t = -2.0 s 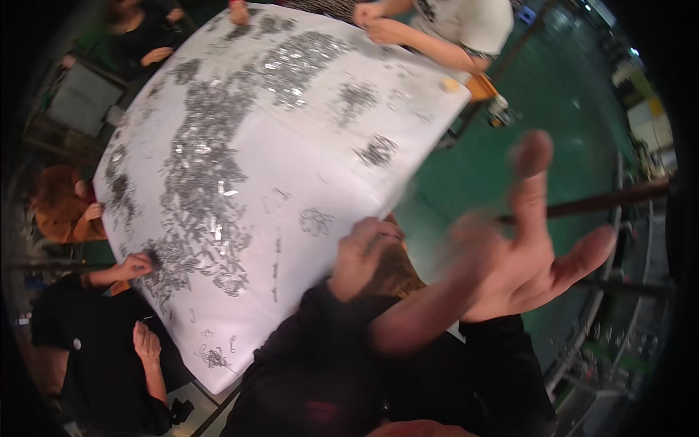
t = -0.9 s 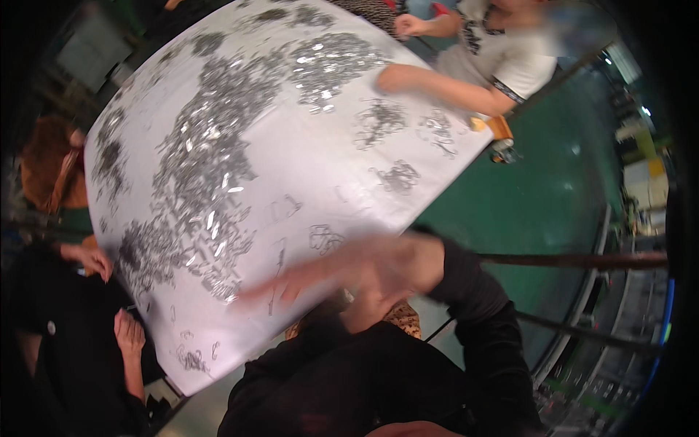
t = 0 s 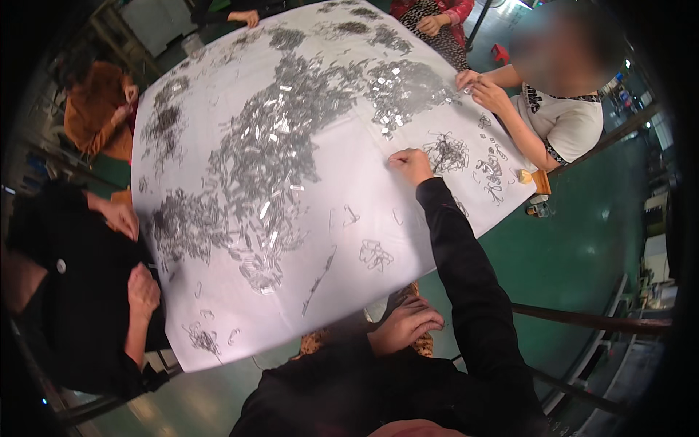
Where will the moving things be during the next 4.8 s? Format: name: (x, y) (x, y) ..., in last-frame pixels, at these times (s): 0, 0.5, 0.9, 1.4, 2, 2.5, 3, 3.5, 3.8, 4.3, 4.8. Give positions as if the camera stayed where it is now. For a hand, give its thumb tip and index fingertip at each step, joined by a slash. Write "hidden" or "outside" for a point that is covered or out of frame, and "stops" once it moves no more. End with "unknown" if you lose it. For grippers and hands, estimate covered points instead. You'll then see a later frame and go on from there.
left hand: (438, 328)/(439, 323) (440, 312)/(440, 306) (453, 297)/(453, 290) (456, 289)/(459, 280) (417, 178)/(417, 177) (433, 209)/(429, 209) (460, 297)/(462, 291) (460, 293)/(460, 287) (452, 288)/(454, 283) (441, 303)/(441, 297) (428, 305)/(430, 300)
right hand: (390, 164)/(391, 160) (451, 265)/(450, 255) (462, 292)/(465, 283) (468, 290)/(473, 285) (459, 294)/(461, 287) (454, 298)/(456, 292) (458, 301)/(462, 294) (461, 300)/(466, 295) (452, 300)/(455, 294) (396, 145)/(394, 141) (392, 147)/(388, 145)

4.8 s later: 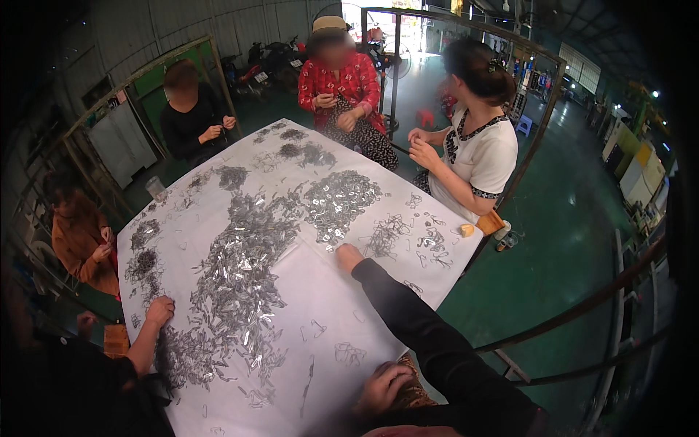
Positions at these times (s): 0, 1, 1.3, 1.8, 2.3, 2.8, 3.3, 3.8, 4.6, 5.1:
left hand: (408, 378)/(407, 373) (419, 352)/(417, 349) (426, 362)/(425, 355) (354, 271)/(351, 269) (373, 299)/(373, 298) (426, 364)/(424, 359) (421, 369)/(419, 365) (394, 384)/(392, 378) (426, 367)/(426, 361) (383, 319)/(384, 307)
right hand: (342, 257)/(338, 256) (435, 347)/(435, 341) (440, 356)/(441, 350) (432, 359)/(433, 353) (430, 361)/(432, 355) (433, 362)/(434, 358) (429, 302)/(423, 300) (320, 249)/(321, 245) (436, 362)/(437, 353) (437, 358)/(438, 353)

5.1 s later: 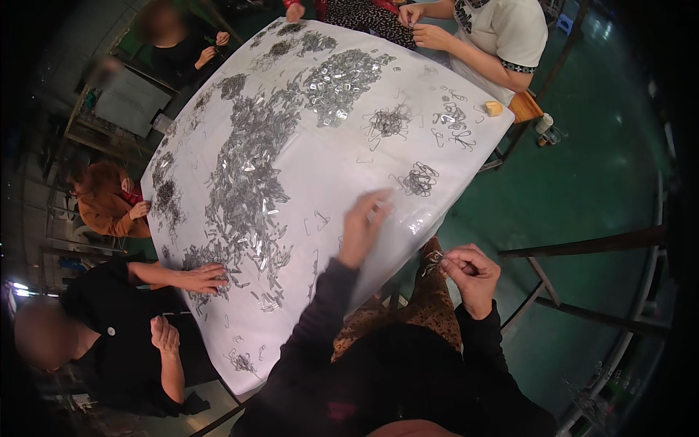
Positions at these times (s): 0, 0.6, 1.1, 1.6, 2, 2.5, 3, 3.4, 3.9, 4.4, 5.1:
bunch of linked metal clips: (434, 260) (434, 261) (453, 267) hidden hidden hidden (440, 259) (430, 254) (428, 251) (442, 249) hidden
left hand: (386, 208)/(387, 193) (391, 194)/(392, 190) (443, 273)/(443, 268) (430, 267)/(430, 262) (416, 284)/(415, 277) (425, 283)/(425, 278) (433, 269)/(431, 260) (424, 255)/(424, 244) (378, 146)/(375, 145) (439, 250)/(438, 245) (433, 265)/(433, 260)
right hand: (445, 262)/(446, 256) (446, 263)/(447, 255) (453, 271)/(456, 264) (433, 165)/(427, 168) (344, 114)/(352, 113) (394, 187)/(399, 173) (446, 259)/(445, 253) (441, 256)/(445, 247) (439, 255)/(437, 249) (446, 254)/(448, 248) (459, 223)/(453, 212)

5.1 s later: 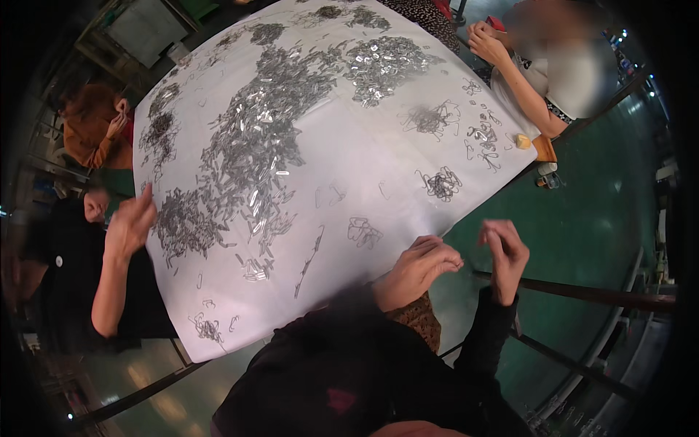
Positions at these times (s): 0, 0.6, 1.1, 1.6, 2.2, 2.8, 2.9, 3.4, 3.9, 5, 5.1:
yellow piece of food: (523, 141) (523, 141) (523, 141) (517, 143) (467, 280) outside outside (442, 184) (442, 189) (380, 170) (380, 170)
short chain of metal links: hidden hidden hidden hidden hidden (109, 283) (109, 283) hidden hidden (284, 277) (275, 295)
tangled pile of wire hooks: (430, 118) (417, 124) (391, 130) stops
left hand: (451, 268)/(454, 263) (440, 281)/(441, 275) (429, 283)/(432, 280) (428, 290)/(430, 284) (428, 300)/(432, 296) (417, 300)/(416, 297) (415, 304)/(414, 301) (417, 305)/(420, 302) (419, 306)/(423, 302) (422, 314)/(422, 309) (420, 317)/(421, 312)
right hand: (481, 234)/(479, 223) (388, 126)/(406, 109) (425, 122)/(424, 115) (519, 151)/(520, 135) (497, 289)/(448, 245) outside outside (463, 192)/(435, 179) (461, 202)/(436, 183) (343, 242)/(349, 227) (343, 243)/(349, 231)

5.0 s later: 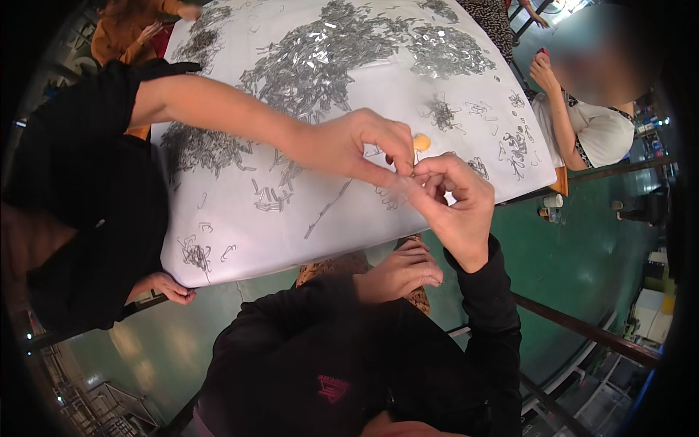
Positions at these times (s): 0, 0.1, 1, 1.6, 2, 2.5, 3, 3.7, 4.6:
bunch of linked metal clips: hidden hidden hidden hidden (467, 307) (485, 293) (482, 285) (495, 282) (486, 296)
short chain of metal links: (415, 169) (410, 181) (602, 241) (596, 301) (593, 318) (590, 330) (580, 291) (570, 279) hidden
left hand: (434, 286)/(436, 281) (432, 288)/(434, 283) (427, 286)/(431, 283) (435, 291)/(437, 285) (463, 315)/(467, 311) (482, 284)/(492, 284) (485, 277)/(487, 279) (488, 281)/(483, 280) (477, 299)/(480, 296)
right hand: (403, 184)/(415, 171) (406, 184)/(418, 173) (561, 209)/(564, 208) unknown

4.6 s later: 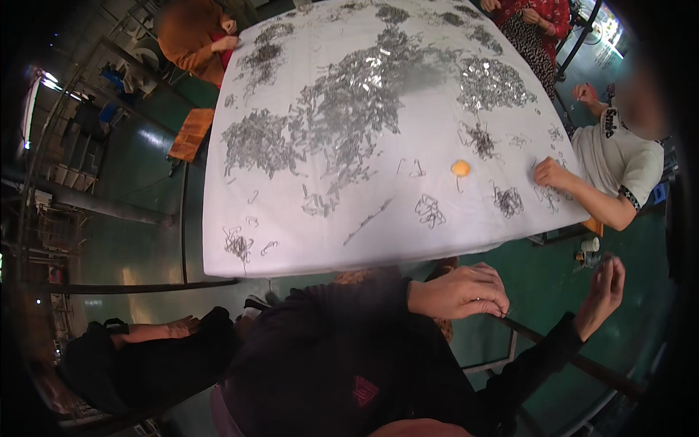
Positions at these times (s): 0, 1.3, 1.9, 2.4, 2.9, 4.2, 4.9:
yellow piece of food: (461, 168) (461, 168) (460, 168) (497, 206) hidden hidden hidden
short chain of metal links: hidden (344, 213) (374, 213) stops
left hand: (497, 315)/(500, 313) (425, 328)/(431, 323) (433, 316)/(440, 313) (442, 307)/(444, 304) (454, 296)/(454, 293) (446, 293)/(460, 285) (465, 278)/(469, 276)
right hand: (610, 264)/(611, 256) (340, 199)/(337, 192) (458, 171)/(464, 161) (502, 213)/(497, 199) (533, 426)/(533, 389) (457, 107)/(456, 109) (492, 198)/(494, 189)

